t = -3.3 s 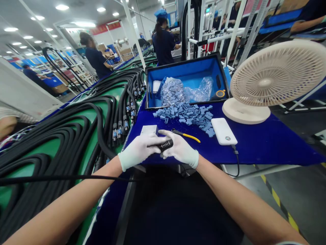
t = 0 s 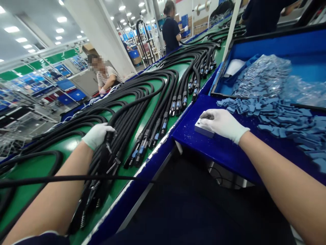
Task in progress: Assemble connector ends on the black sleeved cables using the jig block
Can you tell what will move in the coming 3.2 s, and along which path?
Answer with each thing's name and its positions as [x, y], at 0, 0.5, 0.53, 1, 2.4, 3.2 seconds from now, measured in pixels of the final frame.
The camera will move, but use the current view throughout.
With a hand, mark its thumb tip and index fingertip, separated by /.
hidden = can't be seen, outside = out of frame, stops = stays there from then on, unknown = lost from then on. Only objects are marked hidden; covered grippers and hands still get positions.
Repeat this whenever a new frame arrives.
yellow-handled cutting pliers: [267, 147] [267, 147] [267, 147] [259, 140] [223, 137] [221, 135]
black sleeved cable: [127, 106] [143, 76] [149, 78] [165, 108] [173, 100] [176, 100]
right hand: [201, 122]/[200, 121] [181, 155]/[179, 147] [186, 156]/[185, 149] [255, 154]/[262, 153] [224, 151]/[221, 143] [231, 145]/[226, 139]

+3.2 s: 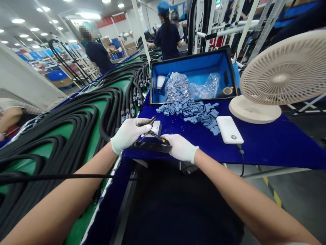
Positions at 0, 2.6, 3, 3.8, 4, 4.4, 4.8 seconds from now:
yellow-handled cutting pliers: [160, 139] [184, 132] stops
black sleeved cable: [103, 126] [107, 69] [116, 71] [96, 124] hidden hidden hidden
black sleeved cable: hidden hidden hidden hidden [55, 146] [26, 119] [71, 144]
small blue plastic clip: hidden [152, 121] [142, 122] hidden hidden hidden hidden
left hand: [152, 125]/[153, 122] [141, 109]/[141, 108] [142, 109]/[142, 107] [79, 185]/[75, 183] [53, 175]/[59, 172] [74, 143]/[74, 139] [113, 160]/[118, 148]
right hand: [168, 144]/[165, 141] [152, 122]/[150, 121] [140, 126]/[148, 126] [146, 128]/[147, 129] [136, 137]/[135, 136] [107, 182]/[103, 162] [132, 166]/[133, 153]

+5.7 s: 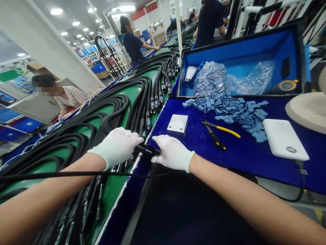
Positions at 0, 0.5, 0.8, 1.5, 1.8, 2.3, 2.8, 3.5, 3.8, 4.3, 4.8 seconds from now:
yellow-handled cutting pliers: [218, 133] [218, 133] [209, 129] [184, 134] [185, 135] [186, 135] [213, 138] stops
black sleeved cable: [107, 122] [126, 130] [125, 123] [128, 114] [129, 114] [135, 113] [135, 110] [136, 116] [139, 108] [124, 50] [144, 60]
left hand: [131, 147]/[141, 143] [160, 147]/[161, 142] [167, 135]/[167, 131] [173, 125]/[174, 123] [176, 126]/[177, 119] [182, 119]/[182, 115] [187, 119]/[186, 112] [189, 145]/[193, 116] [180, 132]/[180, 137] [167, 93]/[165, 90] [175, 100]/[173, 98]
right hand: [152, 159]/[153, 142] [188, 143]/[193, 137] [213, 137]/[215, 138] [184, 147]/[174, 139] [188, 145]/[184, 143] [189, 141]/[189, 140] [198, 143]/[199, 127] [192, 149]/[190, 133] [193, 142]/[195, 129] [217, 117]/[218, 116] [187, 120]/[182, 116]

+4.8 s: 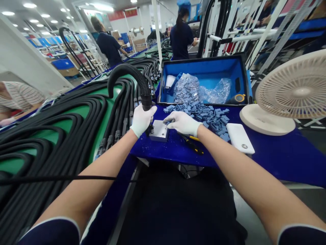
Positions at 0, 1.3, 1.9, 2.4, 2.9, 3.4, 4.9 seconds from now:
yellow-handled cutting pliers: [192, 142] [192, 142] [192, 142] [192, 142] [176, 138] [168, 142] [190, 141]
black sleeved cable: [125, 69] [99, 123] hidden hidden hidden hidden hidden
black sleeved cable: hidden hidden [44, 113] [97, 137] [101, 125] [104, 122] [111, 125]
left hand: [156, 108]/[154, 106] [85, 176]/[82, 167] [84, 146]/[90, 139] [146, 155]/[151, 148] [153, 136]/[153, 131] [156, 137]/[157, 132] [170, 147]/[177, 143]
right hand: [169, 126]/[164, 123] [153, 129]/[152, 131] [123, 182]/[114, 163] [174, 157]/[177, 151] [181, 148]/[180, 148] [171, 155]/[163, 149] [174, 151]/[174, 135]

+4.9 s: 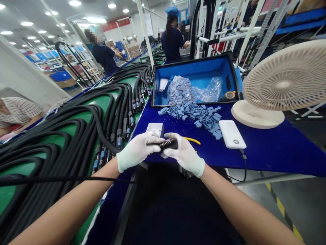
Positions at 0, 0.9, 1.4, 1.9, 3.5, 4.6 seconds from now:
yellow-handled cutting pliers: [191, 140] [191, 140] [191, 140] [191, 140] [191, 140] [151, 143]
black sleeved cable: [101, 133] [97, 141] [86, 68] [108, 75] hidden hidden
black sleeved cable: hidden hidden hidden hidden [39, 132] [87, 130]
left hand: [161, 149]/[168, 144] [131, 139]/[137, 141] [137, 108]/[136, 106] [146, 112]/[145, 111] [48, 153]/[51, 151] [141, 137]/[142, 134]
right hand: [165, 153]/[164, 137] [167, 151]/[167, 147] [192, 124]/[194, 122] [165, 124]/[164, 122] [116, 173]/[111, 150] [161, 154]/[153, 153]

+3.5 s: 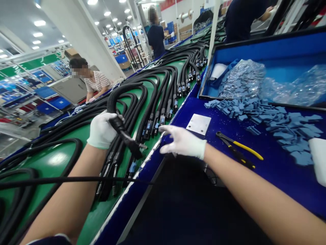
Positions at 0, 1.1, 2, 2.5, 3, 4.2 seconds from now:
yellow-handled cutting pliers: [238, 148] [210, 136] [210, 136] [230, 131] [248, 147] [248, 147]
black sleeved cable: [113, 97] [148, 103] [156, 101] [154, 97] [161, 108] [161, 61]
left hand: [116, 114]/[117, 114] [195, 125]/[193, 121] [210, 118]/[208, 115] [209, 109]/[206, 108] [216, 143]/[229, 139] [189, 90]/[187, 92]
right hand: [161, 151]/[158, 128] [212, 150]/[202, 146] [210, 146]/[208, 141] [223, 147]/[224, 133] [217, 151]/[221, 123] [252, 127]/[257, 126]

